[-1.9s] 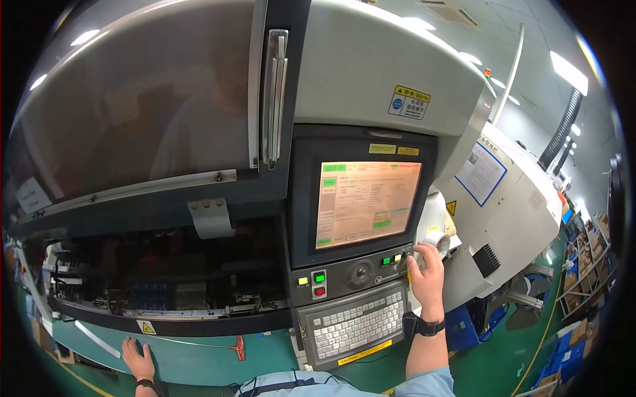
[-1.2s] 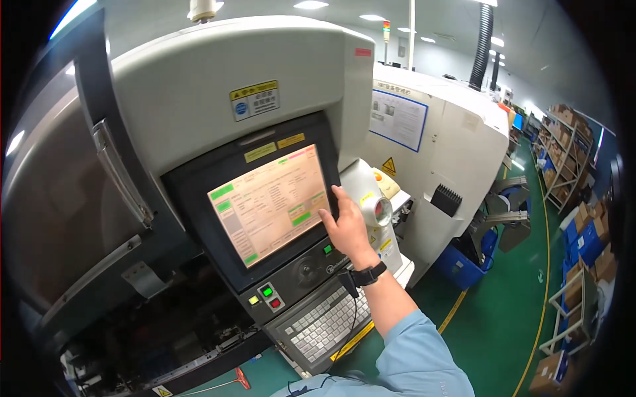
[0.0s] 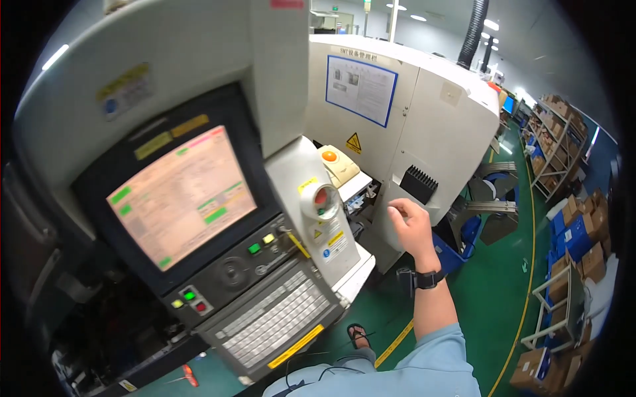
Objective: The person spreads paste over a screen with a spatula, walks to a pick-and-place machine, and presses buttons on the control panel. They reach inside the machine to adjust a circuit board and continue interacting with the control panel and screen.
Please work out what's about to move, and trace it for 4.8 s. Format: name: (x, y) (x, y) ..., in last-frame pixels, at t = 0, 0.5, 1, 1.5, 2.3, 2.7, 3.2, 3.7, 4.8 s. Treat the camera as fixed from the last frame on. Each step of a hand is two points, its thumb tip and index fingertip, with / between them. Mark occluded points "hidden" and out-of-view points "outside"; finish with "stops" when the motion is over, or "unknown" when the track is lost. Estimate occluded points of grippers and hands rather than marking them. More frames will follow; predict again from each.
blue circuit board: hidden (358, 180) (358, 180) (358, 180) (348, 190) hidden hidden hidden hidden
right hand: (388, 209)/(390, 205) (370, 229)/(369, 226) (344, 233)/(341, 231) (300, 208)/(294, 200) (305, 197)/(304, 195) (324, 194)/(318, 193) (379, 212)/(375, 213) (317, 287)/(319, 281) (199, 309)/(199, 301)

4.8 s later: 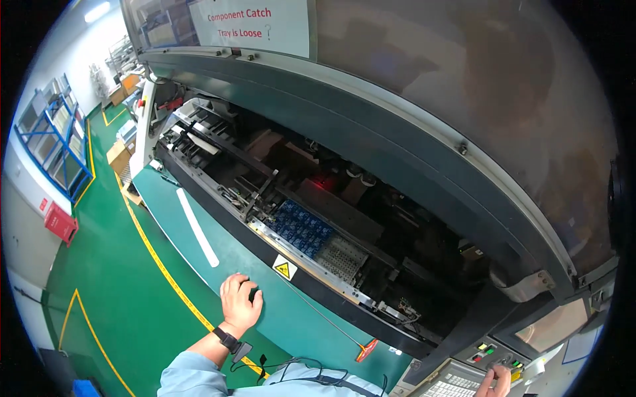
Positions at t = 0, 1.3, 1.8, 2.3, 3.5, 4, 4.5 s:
left hand: (258, 294)/(254, 288) (256, 282)/(245, 277) (256, 283)/(245, 279) (256, 282)/(244, 278) (256, 292)/(252, 286) stops
right hand: (491, 370)/(495, 365) (536, 355)/(544, 351) (536, 348)/(546, 343) (541, 343)/(547, 338) (506, 368)/(514, 362) (501, 373)/(509, 364) (470, 368)/(475, 363)

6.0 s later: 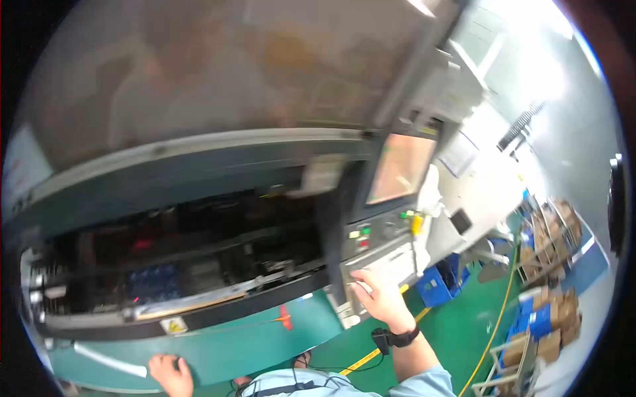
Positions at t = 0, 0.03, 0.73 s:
left hand: (186, 356)/(178, 353) (185, 355)/(176, 353) (173, 348)/(167, 347)
right hand: (358, 288)/(359, 277) (367, 283)/(369, 272) (368, 257)/(367, 244)

